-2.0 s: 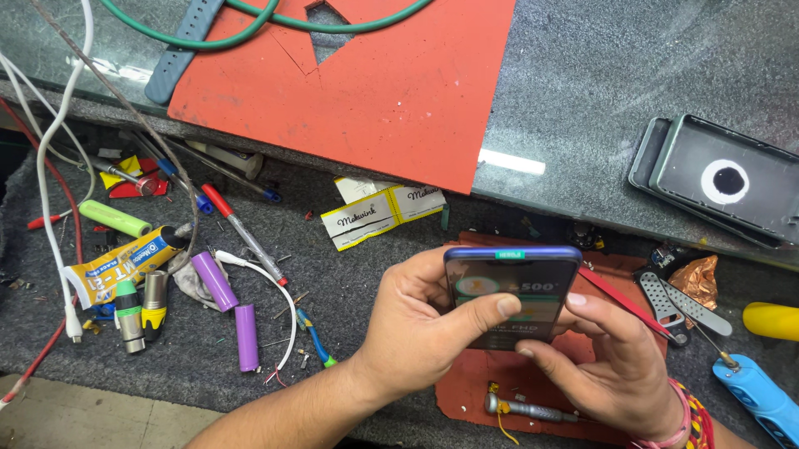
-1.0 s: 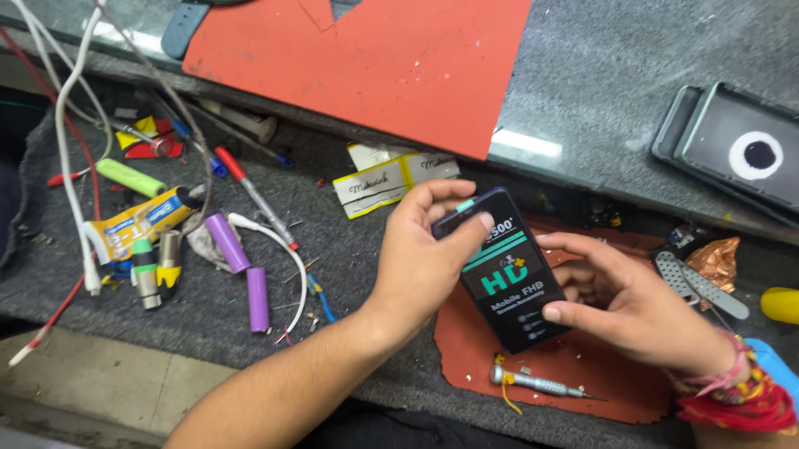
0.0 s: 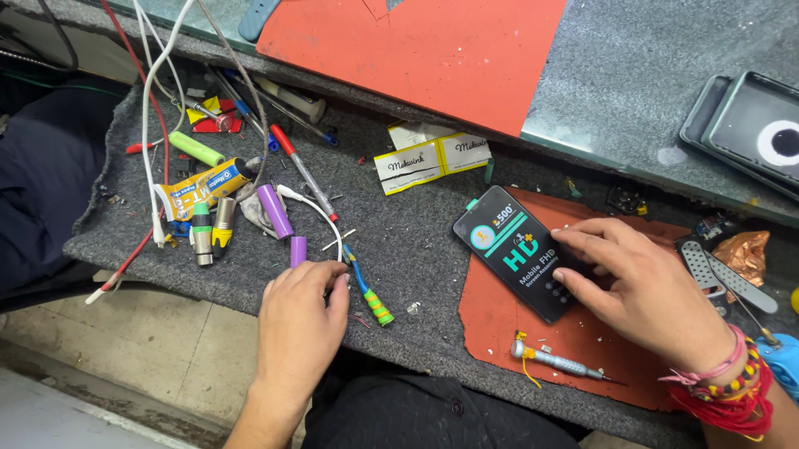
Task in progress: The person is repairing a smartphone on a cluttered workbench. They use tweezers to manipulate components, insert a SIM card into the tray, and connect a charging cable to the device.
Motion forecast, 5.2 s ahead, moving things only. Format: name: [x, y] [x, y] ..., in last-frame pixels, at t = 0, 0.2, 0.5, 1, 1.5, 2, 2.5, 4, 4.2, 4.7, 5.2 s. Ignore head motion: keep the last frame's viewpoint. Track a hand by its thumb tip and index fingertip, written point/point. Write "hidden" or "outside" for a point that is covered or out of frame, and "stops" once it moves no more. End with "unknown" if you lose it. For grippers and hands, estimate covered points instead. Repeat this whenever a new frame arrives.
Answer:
blue smartphone with printed screen film: [521, 253] [521, 253] [521, 253] [521, 253] [521, 253] [521, 253] [536, 268] [517, 260] [516, 263] [515, 266] [516, 282]
long white charging cable: [146, 102] [146, 102] [146, 102] [135, 115] [165, 109] [421, 163] [603, 161] [593, 140] [593, 140] [590, 146] [506, 147]
left hand: [346, 280]/[340, 271] [341, 272]/[333, 262] [252, 248]/[241, 239] [183, 248]/[160, 220] [141, 217]/[122, 193] [518, 366]/[505, 347] [518, 297]/[580, 236] [523, 284]/[556, 191] [522, 285]/[558, 194] [520, 284]/[560, 192] [526, 289]/[563, 199]
right hand: [559, 279]/[555, 236] [565, 278]/[563, 238] [562, 285]/[557, 243] [554, 281]/[554, 243] [568, 285]/[562, 248] [553, 354]/[593, 339] [626, 332]/[639, 292] [641, 282]/[663, 265] [646, 284]/[669, 264] [646, 296]/[671, 276] [668, 314]/[662, 313]

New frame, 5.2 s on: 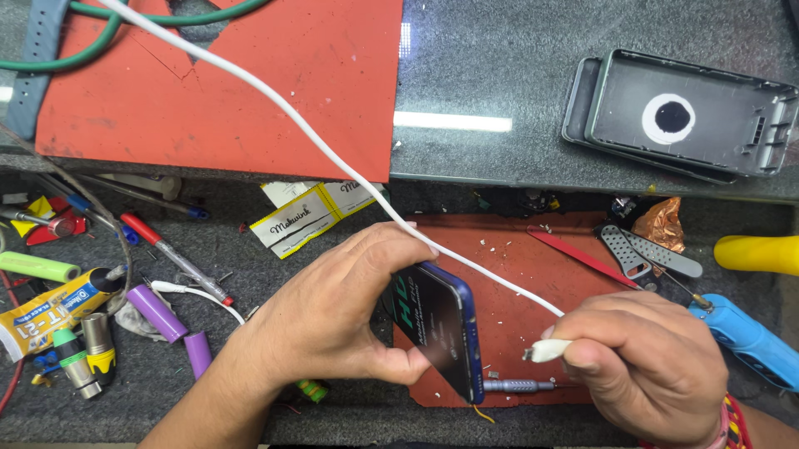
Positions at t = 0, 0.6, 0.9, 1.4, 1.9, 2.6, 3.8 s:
blue smartphone with printed screen film: [427, 322] [423, 307] [419, 301] [409, 286] [405, 281] [383, 260] [364, 265]
long white charging cable: [368, 187] [439, 172] [452, 163] [431, 161] [427, 159] [408, 162] [408, 162]
left hand: [422, 352]/[429, 251] [420, 343]/[430, 244] [415, 336]/[425, 241] [408, 336]/[424, 237] [408, 332]/[423, 235] [392, 307]/[392, 218] [322, 299]/[324, 224]
right hand: [566, 351]/[565, 340] [532, 335]/[542, 302] [530, 331]/[538, 302] [515, 315]/[520, 293] [507, 302]/[512, 285] [504, 284]/[505, 260] [507, 274]/[510, 257]

